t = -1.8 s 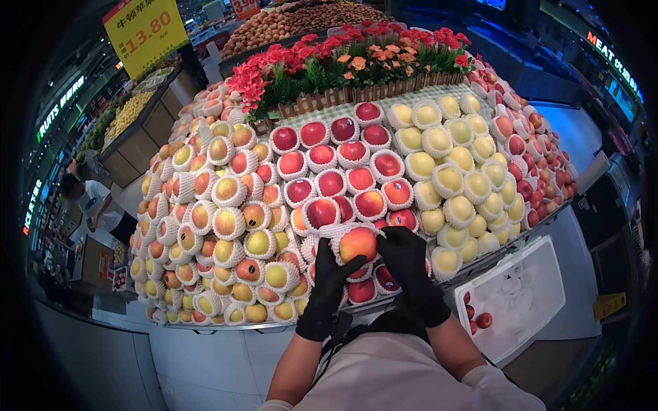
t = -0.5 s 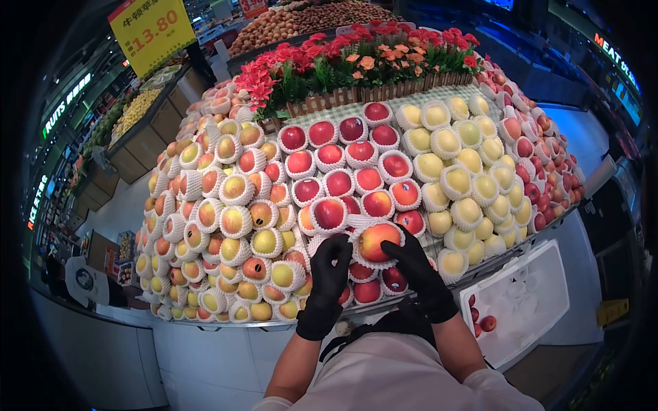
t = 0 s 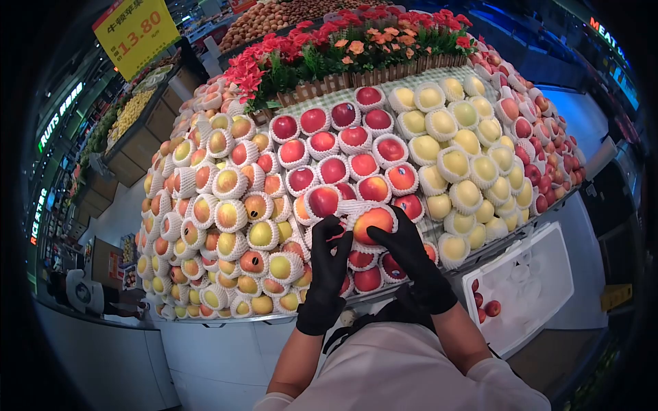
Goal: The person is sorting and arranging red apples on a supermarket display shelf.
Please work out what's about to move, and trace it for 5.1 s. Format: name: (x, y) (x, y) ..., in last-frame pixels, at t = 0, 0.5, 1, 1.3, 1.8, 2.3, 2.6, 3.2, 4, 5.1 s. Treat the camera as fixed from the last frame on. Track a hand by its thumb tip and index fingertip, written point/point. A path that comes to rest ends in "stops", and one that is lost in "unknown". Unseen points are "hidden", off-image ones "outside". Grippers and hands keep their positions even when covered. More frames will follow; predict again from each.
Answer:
red-orange apple in white foam net: (372, 226) (362, 236) (379, 232) (375, 235) (372, 236) (370, 235) (364, 227) (394, 221) (357, 224) (441, 210)
left hand: (351, 236)/(340, 221) (367, 248)/(356, 218) (385, 246)/(365, 213) (383, 245)/(365, 216) (381, 247)/(356, 213) (386, 255)/(363, 218) (381, 243)/(347, 209) (353, 245)/(338, 220) (359, 239)/(351, 217) (311, 241)/(307, 227)
right hand: (368, 233)/(377, 207) (380, 232)/(379, 218) (390, 231)/(388, 213) (394, 220)/(386, 217) (387, 233)/(386, 214) (393, 218)/(383, 211) (368, 228)/(373, 205) (374, 247)/(393, 203) (389, 222)/(387, 203) (436, 215)/(443, 193)

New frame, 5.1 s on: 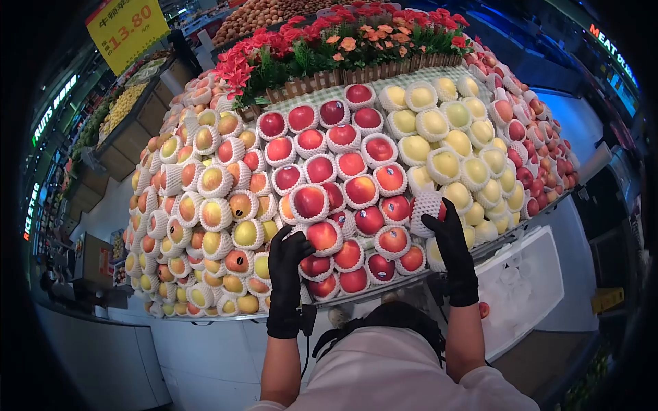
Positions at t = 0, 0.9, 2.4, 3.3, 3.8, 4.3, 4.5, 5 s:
red-orange apple in white foam net: (429, 213) (390, 214) stops
left hand: (295, 242)/(291, 228) (309, 246)/(307, 233) (288, 258)/(298, 254) (377, 268)/(385, 270) (446, 275)/(447, 274) (456, 280)/(453, 279) stops
right hand: (424, 219)/(432, 196) (377, 225)/(408, 199) (420, 272)/(425, 280) (487, 314)/(487, 319) (509, 311)/(507, 312) (488, 305)/(490, 309) (481, 309)/(488, 311) (475, 309)/(487, 309)

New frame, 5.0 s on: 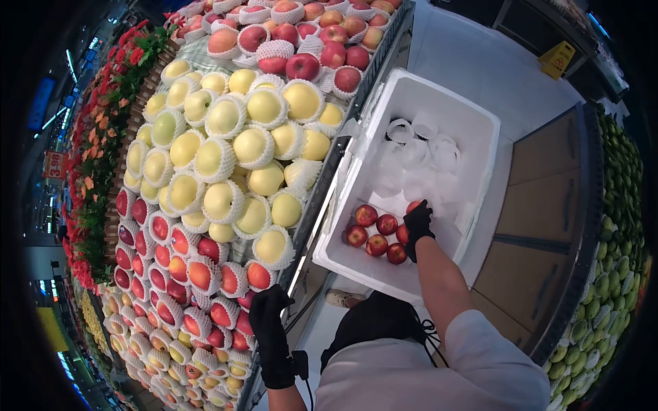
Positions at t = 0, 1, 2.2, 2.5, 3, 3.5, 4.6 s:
bare red apple: (415, 210) (420, 202) (216, 339) (204, 350) (194, 355) (192, 360) (197, 329)
left hand: (274, 296)/(278, 292) (242, 320)/(247, 313) (197, 363)/(199, 338) (195, 370)/(192, 343) (195, 380)/(174, 354) (192, 382)/(174, 361) (183, 353)/(182, 342)
right hand: (409, 217)/(423, 204) (404, 212)/(429, 199) (218, 366)/(190, 338) (209, 380)/(179, 353) (203, 382)/(174, 356) (201, 386)/(174, 362) (185, 328)/(191, 324)

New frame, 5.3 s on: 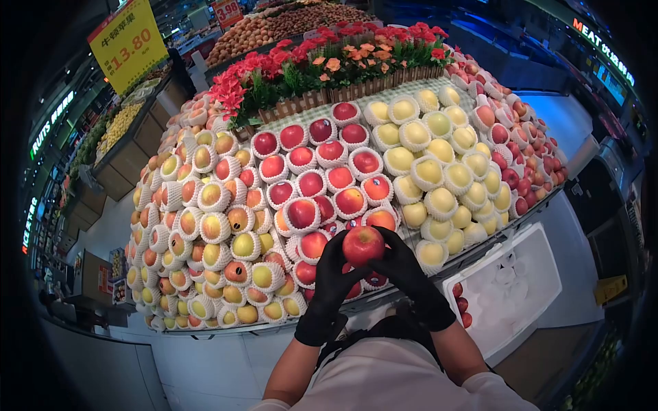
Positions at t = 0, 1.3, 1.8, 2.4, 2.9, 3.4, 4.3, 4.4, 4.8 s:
bare red apple: (363, 247) (356, 253) (356, 248) (385, 244) (398, 251) (404, 255) (401, 261) (402, 262) (386, 261)
left hand: (368, 269)/(349, 233) (334, 256)/(344, 244) (351, 258)/(355, 244) (377, 258)/(375, 232) (386, 256)/(388, 236) (412, 257)/(414, 248) (412, 284)/(401, 241) (413, 286)/(401, 243) (379, 263)/(384, 256)
right hand: (373, 256)/(372, 231) (374, 258)/(370, 237) (383, 254)/(381, 234) (398, 254)/(405, 234) (414, 257)/(418, 238) (426, 257)/(422, 246) (424, 261)/(419, 252) (425, 261)/(420, 253) (472, 261)/(467, 259)

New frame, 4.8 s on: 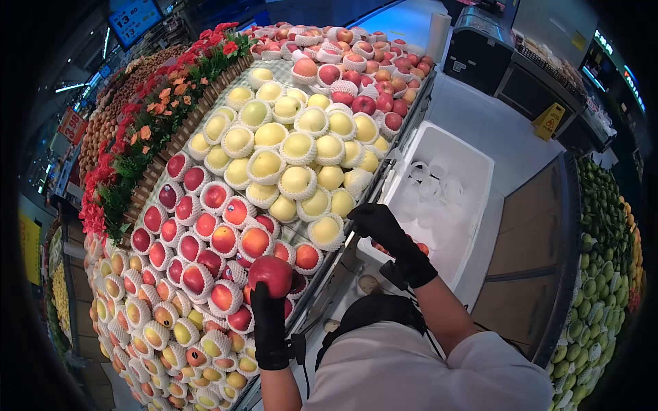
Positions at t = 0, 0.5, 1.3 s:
bare red apple: (270, 276) (288, 266) (310, 275)
left hand: (260, 286)/(271, 271) (272, 273)/(285, 261) (311, 286)/(297, 271)
right hand: (354, 217)/(350, 219) (415, 212)/(417, 208) (412, 203)/(425, 189)

